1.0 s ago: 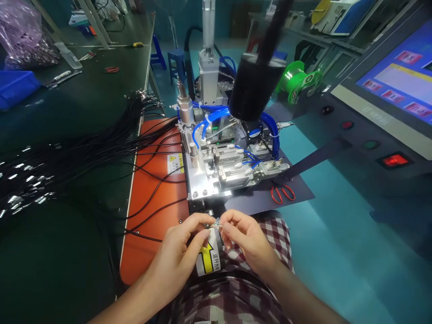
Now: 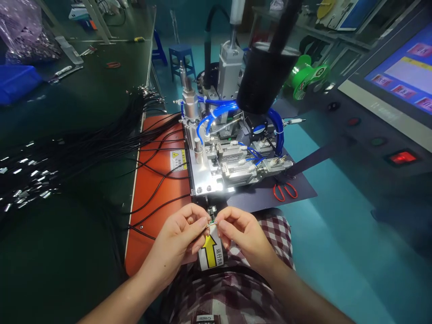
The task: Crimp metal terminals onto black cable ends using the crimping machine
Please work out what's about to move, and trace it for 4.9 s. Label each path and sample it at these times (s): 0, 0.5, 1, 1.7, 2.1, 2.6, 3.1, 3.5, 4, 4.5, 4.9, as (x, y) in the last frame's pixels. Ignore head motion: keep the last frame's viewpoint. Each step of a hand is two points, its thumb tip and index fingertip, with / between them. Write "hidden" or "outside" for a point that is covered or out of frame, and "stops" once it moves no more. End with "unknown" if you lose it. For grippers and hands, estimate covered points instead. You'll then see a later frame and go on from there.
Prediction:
black cable with stripped wire ends: (210, 223) (209, 226) (211, 225) (214, 227) (215, 230) (220, 243) (216, 234) (214, 232) (215, 232) (214, 230) (211, 225)
left hand: (209, 215)/(207, 225) (210, 220)/(208, 227) (213, 222)/(213, 222) (215, 228)/(213, 231) (214, 230)/(214, 232) (222, 246)/(217, 245) (216, 233)/(212, 235) (215, 230)/(212, 235) (218, 232)/(213, 237) (218, 230)/(213, 235) (214, 228)/(214, 221)
right hand: (218, 221)/(218, 225) (216, 225)/(218, 228) (215, 230)/(215, 238) (219, 227)/(221, 229) (219, 227)/(222, 234) (218, 233)/(224, 238) (218, 234)/(220, 236) (218, 232)/(220, 234) (219, 228)/(223, 237) (218, 227)/(220, 235) (220, 215)/(225, 223)

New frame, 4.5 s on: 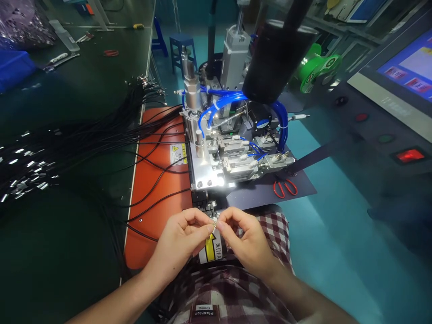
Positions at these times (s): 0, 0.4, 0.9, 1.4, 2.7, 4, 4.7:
black cable with stripped wire ends: (214, 224) (211, 219) (151, 216) stops
left hand: (218, 224)/(213, 229) (214, 222)/(214, 216) (201, 212)/(213, 206) (203, 210)/(213, 202) (204, 211)/(212, 205) (204, 211)/(211, 206) (202, 211)/(209, 210)
right hand: (218, 221)/(220, 230) (220, 210)/(225, 218) (218, 199)/(223, 207) (218, 199)/(222, 206) (220, 199)/(219, 204) (216, 199)/(217, 204) (217, 208)/(220, 215)

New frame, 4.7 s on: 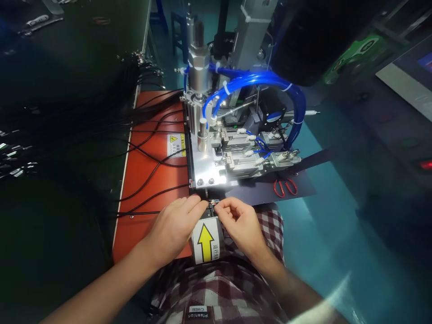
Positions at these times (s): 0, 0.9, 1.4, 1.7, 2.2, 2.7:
left hand: (200, 211)/(207, 209) (195, 212)/(207, 209) (195, 211)/(208, 208) (192, 214)/(207, 207) (199, 214)/(213, 204) (168, 236)/(175, 209)
right hand: (216, 208)/(218, 215) (216, 197)/(220, 204) stops

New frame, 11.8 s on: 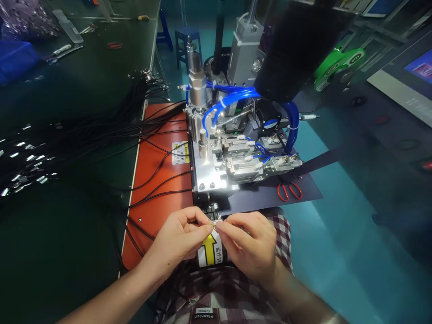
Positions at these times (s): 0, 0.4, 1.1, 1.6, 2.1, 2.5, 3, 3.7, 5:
black cable with stripped wire ends: (213, 225) (213, 224) (212, 224) (213, 224) (212, 223) (213, 223) (214, 221) (217, 226) (150, 216)
left hand: (217, 221)/(208, 229) (216, 221)/(208, 229) (215, 223)/(208, 231) (215, 222)/(208, 230) (216, 221)/(209, 230) (215, 220)/(208, 229) (214, 220)/(209, 229) (217, 226)/(219, 229) (197, 216)/(214, 206)
right hand: (224, 228)/(215, 227) (223, 227)/(218, 224) (215, 224)/(218, 228) (216, 224)/(220, 229) (216, 223)/(218, 227) (214, 222)/(218, 227) (218, 220)/(217, 223) (218, 221)/(224, 230) (220, 203)/(222, 209)

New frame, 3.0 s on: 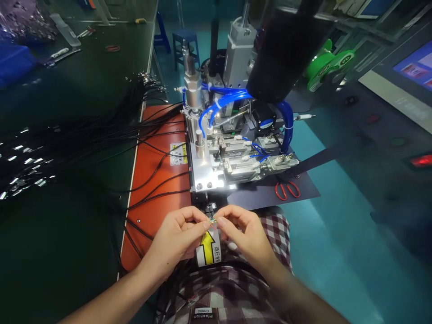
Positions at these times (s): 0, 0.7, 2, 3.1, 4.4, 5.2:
black cable with stripped wire ends: (212, 221) (215, 225) (149, 217) stops
left hand: (212, 219)/(207, 228) (215, 225)/(217, 228) (196, 216)/(212, 206) (196, 215)/(212, 206) (199, 214)/(213, 205) (200, 215)/(213, 206)
right hand: (216, 219)/(215, 223) (216, 220)/(221, 230) (218, 203)/(221, 209) stops

